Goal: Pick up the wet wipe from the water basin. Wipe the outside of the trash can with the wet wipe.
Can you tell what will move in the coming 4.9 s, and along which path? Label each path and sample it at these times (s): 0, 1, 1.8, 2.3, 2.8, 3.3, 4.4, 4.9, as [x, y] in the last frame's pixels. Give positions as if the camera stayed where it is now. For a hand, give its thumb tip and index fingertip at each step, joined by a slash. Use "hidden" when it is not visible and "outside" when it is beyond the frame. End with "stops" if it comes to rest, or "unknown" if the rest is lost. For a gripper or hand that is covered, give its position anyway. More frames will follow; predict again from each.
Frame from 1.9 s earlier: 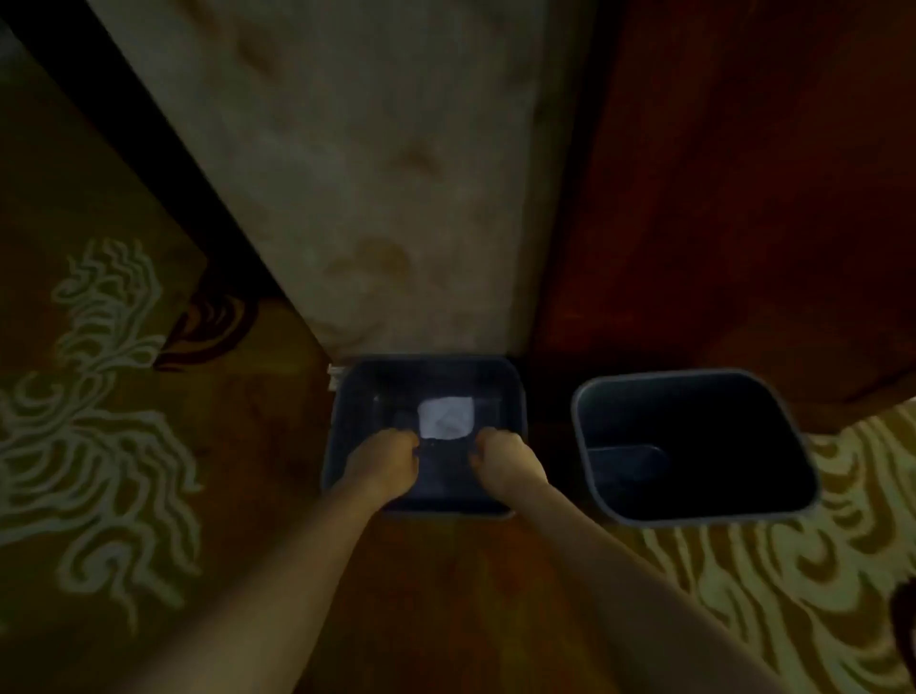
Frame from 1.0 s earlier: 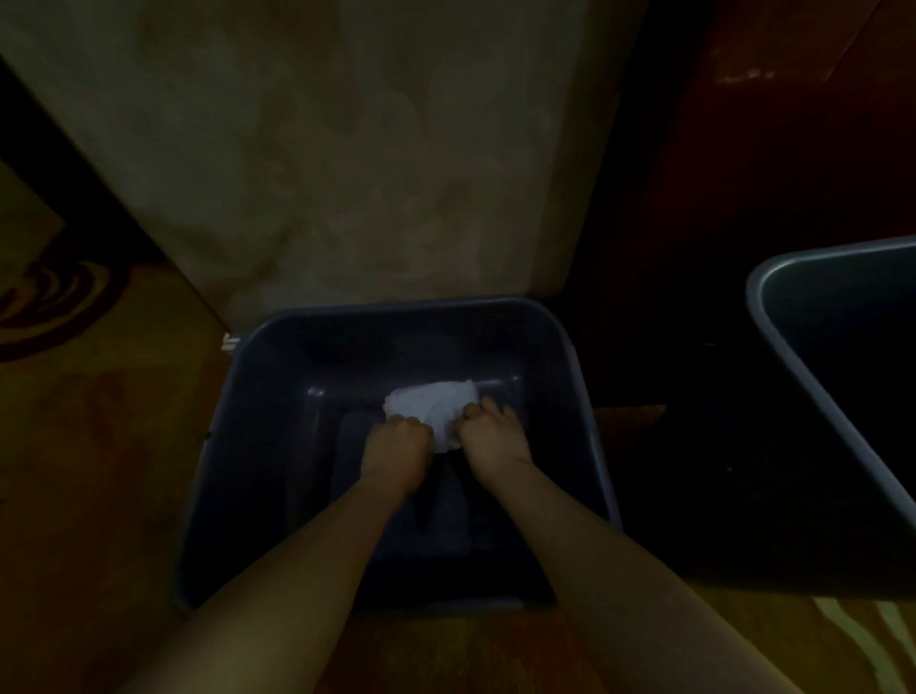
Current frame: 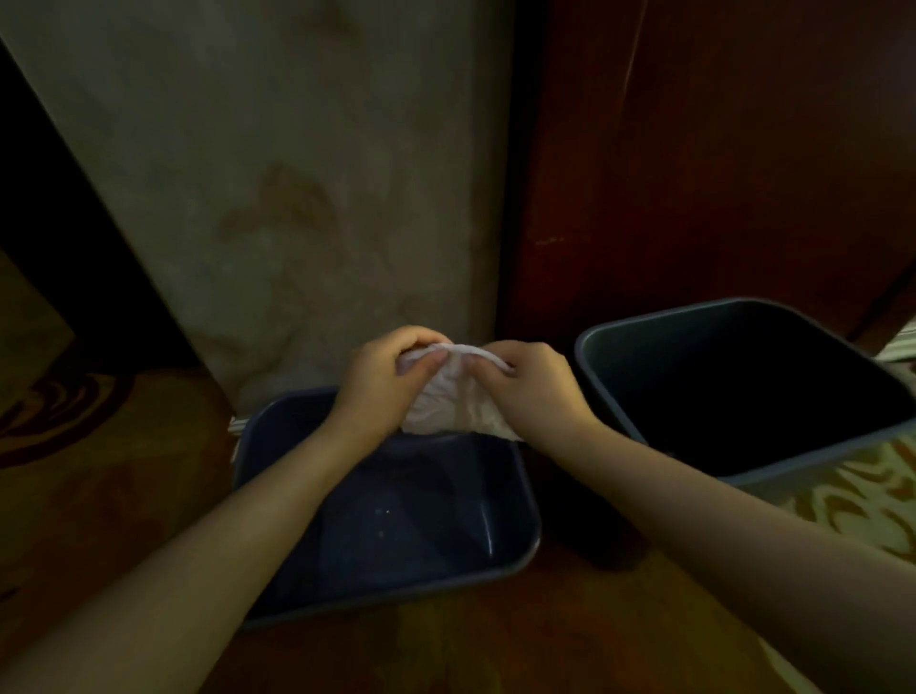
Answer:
white wet wipe: [452, 393] outside [898, 466] outside [896, 435] outside outside outside
gray plastic trash can: [730, 415] [640, 419] [751, 515] [703, 504] [722, 502] [718, 504] [740, 492] [756, 451]
left hand: [444, 351]/[457, 347] [814, 449]/[786, 446] [828, 413]/[836, 432] [779, 385]/[759, 411] [801, 376]/[767, 407] [805, 379]/[780, 415] [859, 389]/[794, 424] [801, 410]/[780, 442]
right hand: [466, 353]/[457, 369] outside [830, 469]/[845, 420] [901, 556]/outside [847, 457]/[853, 417] outside outside outside

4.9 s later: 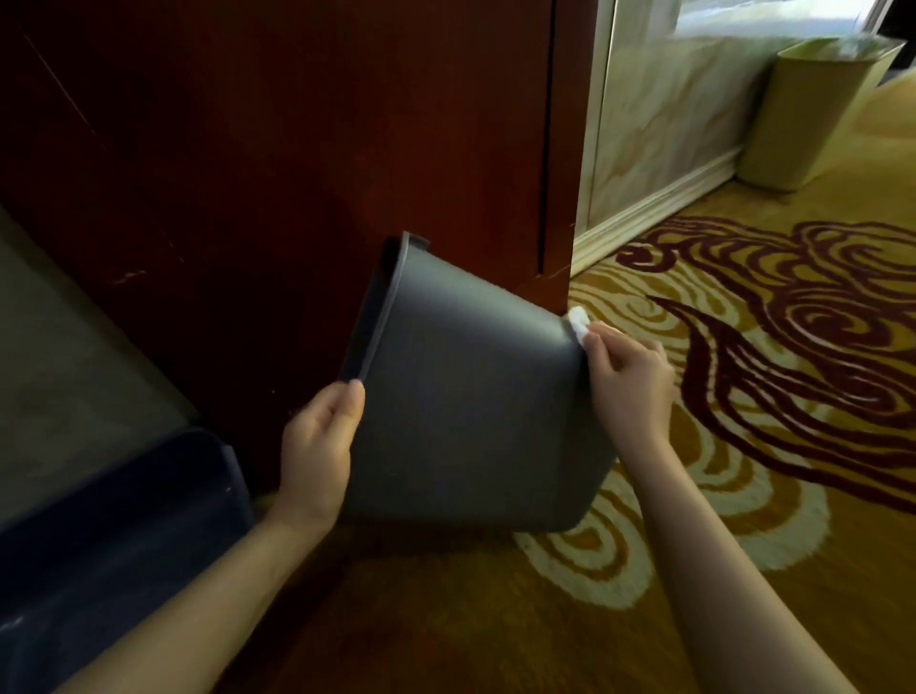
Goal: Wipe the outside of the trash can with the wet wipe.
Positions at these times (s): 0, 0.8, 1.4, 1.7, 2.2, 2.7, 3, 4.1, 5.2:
white wet wipe: [578, 323] [448, 350] [678, 418] [483, 353] [676, 388] [471, 408] [641, 446] [471, 441] [633, 489]
gray plastic trash can: [469, 393] [481, 436] [506, 426] [515, 432] [515, 429] [516, 432] [499, 443] [495, 488] [480, 487]
left hand: [361, 380]/[387, 407] [386, 358]/[408, 354] [367, 408]/[376, 396] [376, 410]/[401, 397] [368, 413]/[392, 399] [369, 411]/[398, 401] [357, 412]/[385, 408] [365, 452]/[392, 450] [374, 432]/[388, 416]
right hand: [595, 336]/[593, 327] [455, 378]/[448, 349] [684, 436]/[680, 424] [469, 388]/[467, 359] [658, 407]/[663, 375] [424, 456]/[423, 393] [592, 471]/[606, 423] [445, 476]/[432, 437] [629, 503]/[633, 473]

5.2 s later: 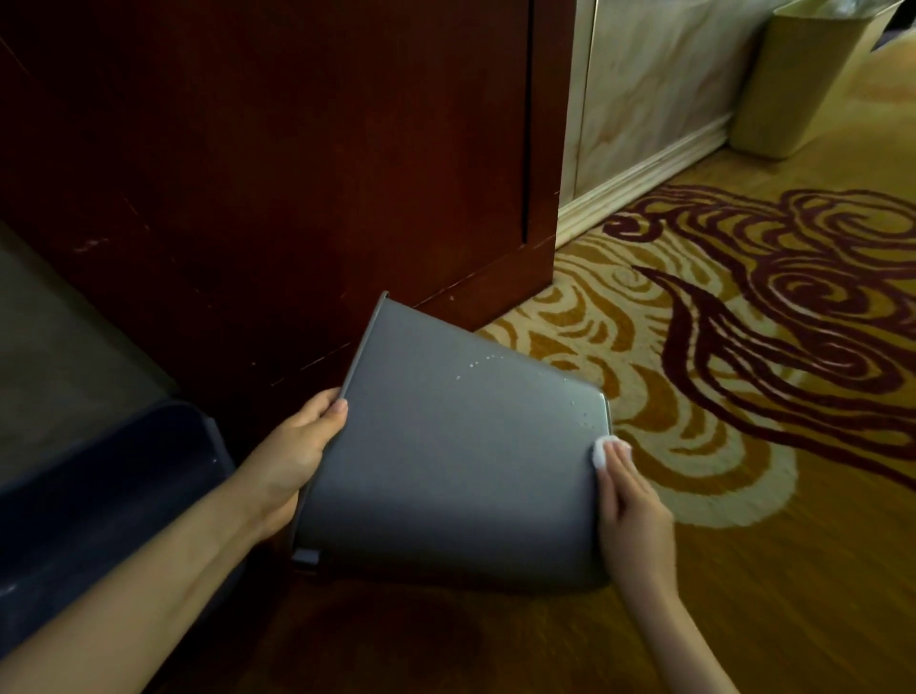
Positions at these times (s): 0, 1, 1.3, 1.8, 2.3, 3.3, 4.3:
white wet wipe: [605, 451] [613, 415] [605, 416] [654, 368] [575, 369] [575, 392] [649, 362]
gray plastic trash can: [455, 451] [456, 450] [452, 462] [453, 384] [450, 410] [430, 432] [492, 438]
left hand: [349, 398]/[364, 383] [351, 398]/[372, 390] [375, 333]/[392, 361] [353, 353]/[369, 329] [357, 423]/[337, 351] [333, 356]/[351, 340] [396, 391]/[391, 361]
right hand: [600, 464]/[606, 435] [614, 417]/[616, 403] [605, 419]/[608, 408] [665, 376]/[652, 350] [546, 407]/[557, 368] [550, 418]/[547, 382] [628, 375]/[631, 348]

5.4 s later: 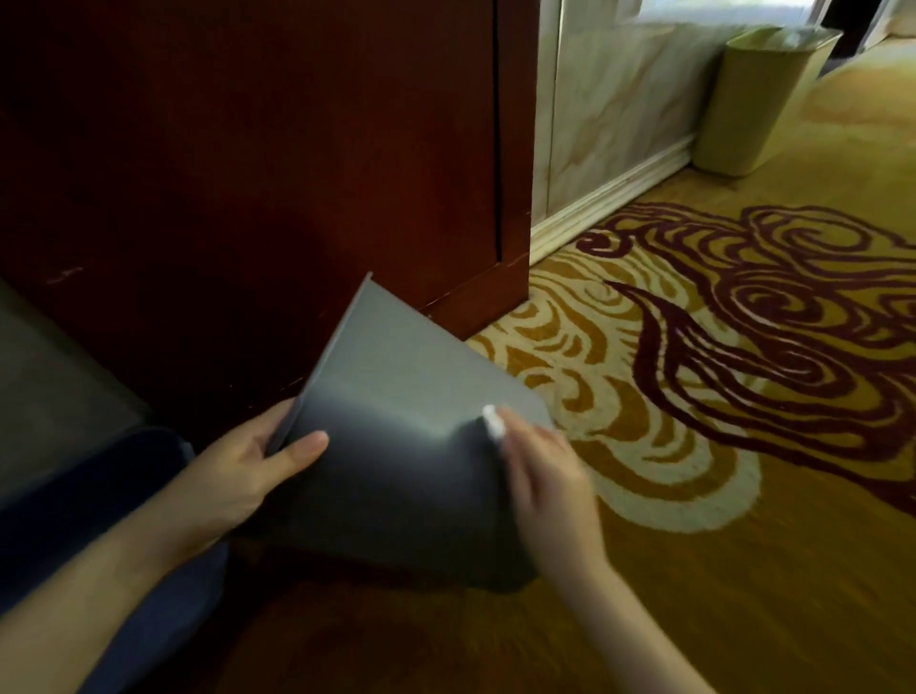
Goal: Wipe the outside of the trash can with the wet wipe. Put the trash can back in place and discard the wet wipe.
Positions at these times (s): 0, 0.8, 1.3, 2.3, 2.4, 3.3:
white wet wipe: [494, 422] [528, 520] [537, 312] [400, 453] [377, 417] [95, 317]
gray plastic trash can: [404, 444] [406, 439] [399, 440] [335, 421] [335, 419] [239, 315]
left hand: [316, 436]/[340, 389] [289, 427]/[320, 389] [340, 379]/[343, 379] [276, 543]/[288, 527] [291, 541]/[299, 540] outside/[15, 266]
right hand: [507, 447]/[493, 417] [525, 551]/[521, 511] [554, 299]/[546, 306] [401, 478]/[402, 491] [375, 435]/[403, 457] [225, 332]/[309, 274]

